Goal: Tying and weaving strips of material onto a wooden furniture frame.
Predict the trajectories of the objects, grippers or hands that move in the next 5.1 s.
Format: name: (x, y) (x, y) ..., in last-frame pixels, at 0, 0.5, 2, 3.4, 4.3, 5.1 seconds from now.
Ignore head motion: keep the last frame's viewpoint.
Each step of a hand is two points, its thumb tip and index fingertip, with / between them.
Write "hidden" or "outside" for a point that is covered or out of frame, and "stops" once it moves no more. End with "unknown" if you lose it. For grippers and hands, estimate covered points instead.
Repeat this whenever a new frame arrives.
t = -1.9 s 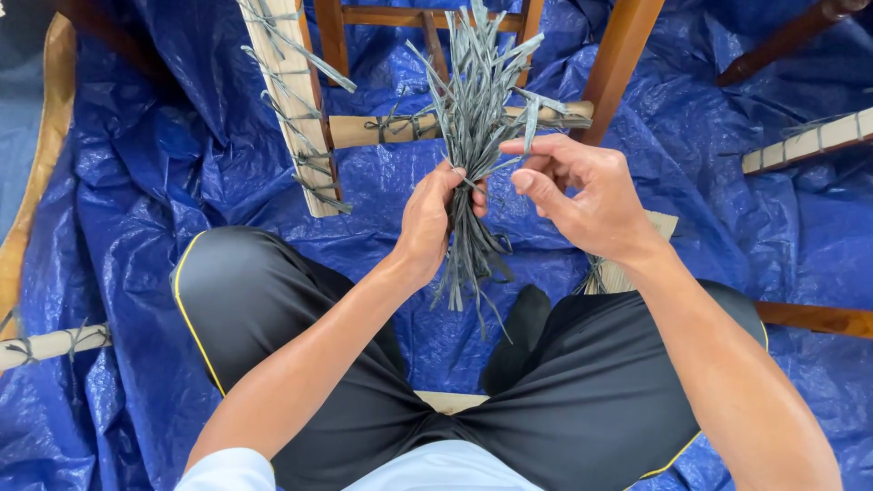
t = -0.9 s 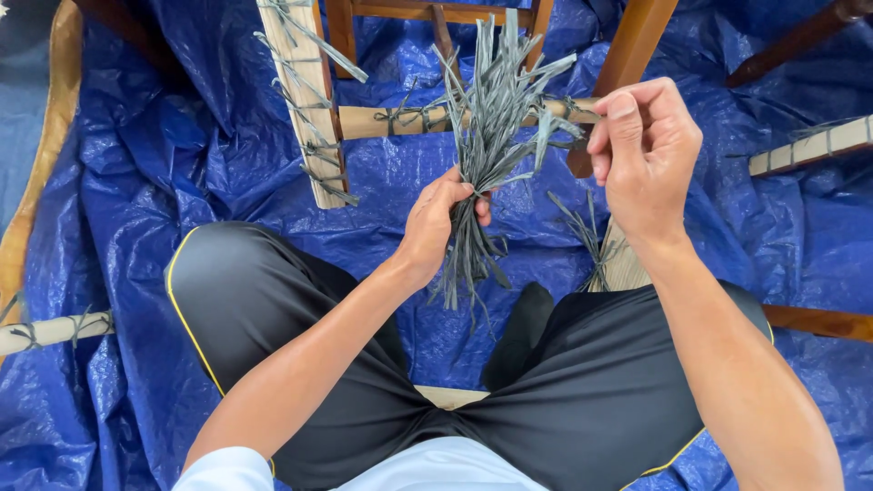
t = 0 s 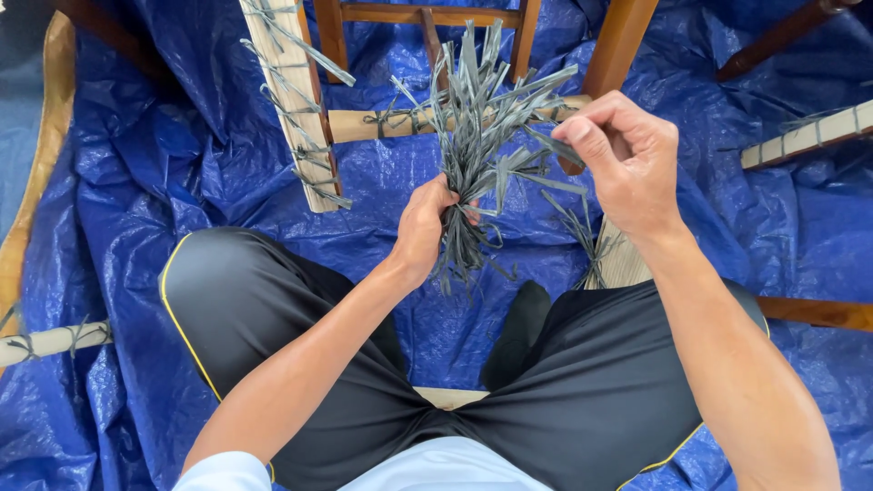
bundle of grey plastic strips: (465, 188) (478, 189) (482, 194) (439, 310) stops
single grey plastic strip: hidden hidden (550, 127) (617, 75) (459, 149) (354, 156)
left hand: (449, 192)/(468, 193) (465, 200)/(485, 201) (469, 209)/(492, 210) (506, 208)/(488, 160) outside (334, 137)/(343, 96)
right hand: (573, 122)/(566, 133) (535, 153)/(535, 152) (553, 132)/(552, 135) (615, 80)/(614, 96) (467, 170)/(462, 197) (348, 141)/(350, 142)

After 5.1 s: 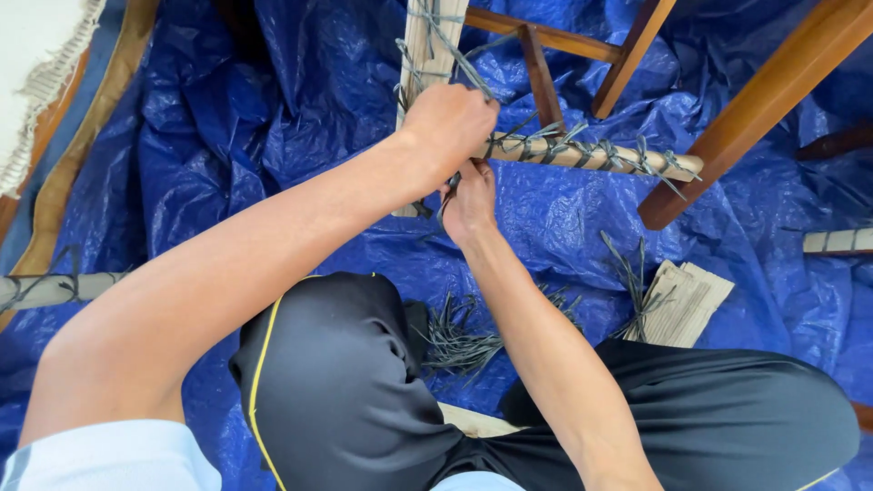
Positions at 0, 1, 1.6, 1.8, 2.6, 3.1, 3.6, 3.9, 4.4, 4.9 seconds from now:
single grey plastic strip: (461, 170) (463, 159) (454, 163) (458, 180) (462, 163) (465, 121) (462, 129) (463, 139) (461, 146) (460, 146)
left hand: (454, 148)/(475, 111) (460, 105)/(470, 95) (451, 118)/(456, 110) (451, 159)/(442, 149) (455, 171)/(449, 171) (470, 188)/(462, 186) (458, 183)/(464, 175) (462, 188)/(468, 177) (473, 186)/(474, 168) (471, 188)/(468, 172)
right hand: (454, 152)/(456, 154) (456, 149)/(457, 144) (449, 168)/(438, 168) (452, 172)/(441, 173) (482, 152)/(479, 163) (473, 73)/(468, 94) (496, 48)/(501, 44) (513, 187)/(505, 183) (464, 161)/(461, 149) (455, 148)/(449, 120)

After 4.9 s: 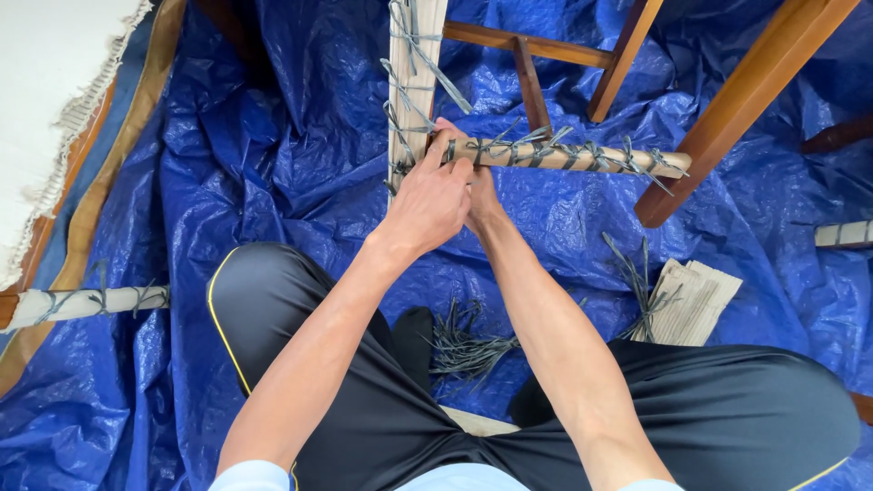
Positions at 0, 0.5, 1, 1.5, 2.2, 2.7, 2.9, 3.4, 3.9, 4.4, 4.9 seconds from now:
left hand: (462, 191)/(458, 175) (459, 192)/(456, 188) (460, 182)/(450, 190) (459, 183)/(448, 192) (450, 192)/(440, 179) (441, 204)/(444, 204) (439, 208)/(440, 209) (437, 222)/(438, 224) (436, 195)/(433, 195) (439, 127)/(435, 130) (427, 139)/(443, 112)
right hand: (447, 152)/(441, 125) (450, 182)/(442, 186) (470, 216)/(462, 214) (476, 153)/(466, 144) (469, 109)/(471, 106) (473, 90)/(481, 90) (476, 98)/(481, 95) (470, 112)/(470, 108) (459, 140)/(456, 135) (451, 158)/(452, 147) (458, 140)/(461, 146)

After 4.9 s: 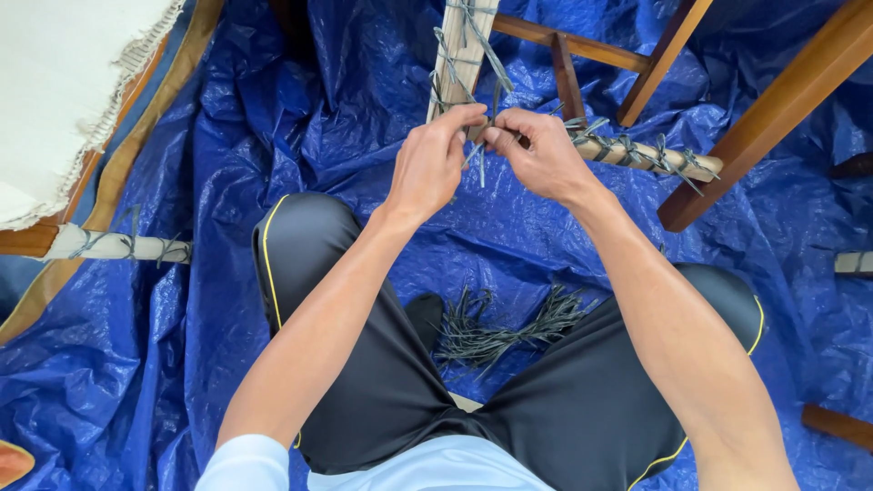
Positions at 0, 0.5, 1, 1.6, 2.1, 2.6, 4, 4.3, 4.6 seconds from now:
left hand: (459, 130)/(478, 106) (474, 142)/(476, 120) (474, 141)/(480, 139) (461, 175)/(459, 176) (483, 171)/(472, 177) (480, 176)/(474, 179) (456, 95)/(461, 80) (474, 134)/(484, 91) (478, 133)/(475, 106)
right hand: (488, 135)/(490, 141) (493, 145)/(488, 133) (489, 143)/(487, 135) (493, 91)/(502, 92) (501, 94)/(512, 85) (481, 115)/(487, 114) (486, 129)/(485, 134) (490, 136)/(492, 137) (493, 134)/(492, 124)

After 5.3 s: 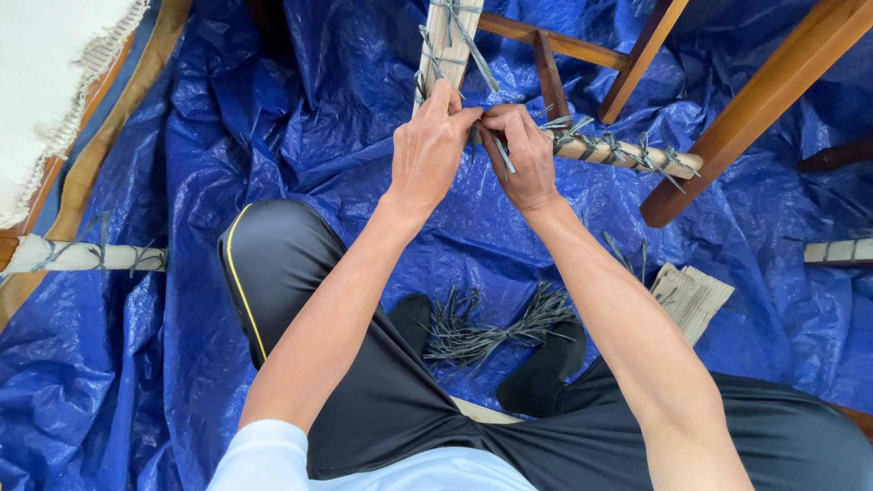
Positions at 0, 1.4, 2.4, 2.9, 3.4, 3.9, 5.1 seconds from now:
bundle of grey plastic strips: (499, 329) (499, 329) (495, 316) (517, 302) (543, 280) (524, 271) (550, 279)
single grey plastic strip: (484, 128) (462, 129) stops
small bunch of grey strip offcuts: (630, 259) (630, 259) (630, 259) (630, 259) (630, 259) (630, 259) (623, 362)
left hand: (469, 124)/(478, 112) (515, 231)/(516, 221) (495, 328)/(494, 312) (521, 312)/(513, 304) (545, 290)/(541, 288) (526, 285)/(524, 282) (562, 288)/(554, 284)
right hand: (481, 127)/(491, 122) (667, 259)/(673, 239) (763, 261)/(772, 250) (736, 264)/(745, 252) (727, 266)/(732, 256) outside (593, 315)/(596, 306)

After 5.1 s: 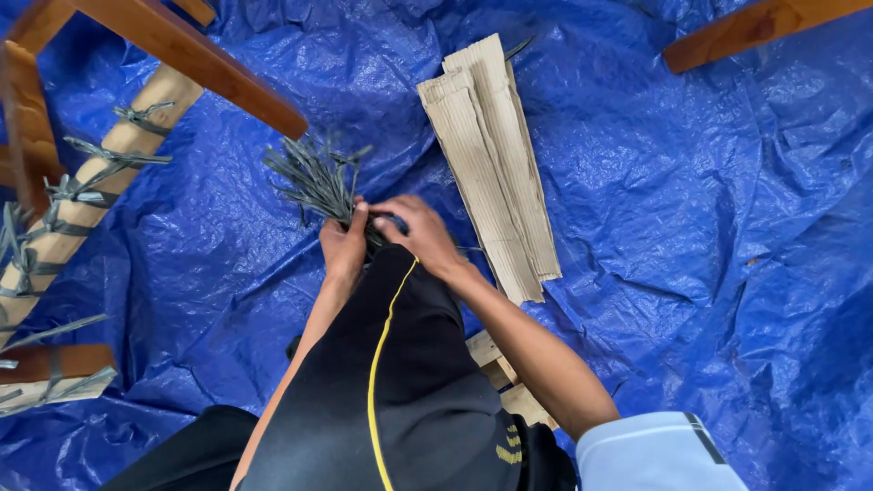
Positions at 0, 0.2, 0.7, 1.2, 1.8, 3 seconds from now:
bundle of grey plastic strips: (344, 211) (347, 218) (351, 217) (347, 215) (308, 277) (308, 277)
long corrugated cardboard strip: (477, 184) (477, 184) (467, 163) (413, 169) hidden outside
left hand: (361, 204)/(360, 202) (361, 209)/(360, 205) (365, 215)/(364, 212) (362, 217)/(356, 212) (87, 315)/outside outside
right hand: (382, 219)/(380, 203) (455, 182)/(458, 168) (476, 169)/(491, 145) (453, 147)/(461, 141) (101, 205)/(60, 173) outside

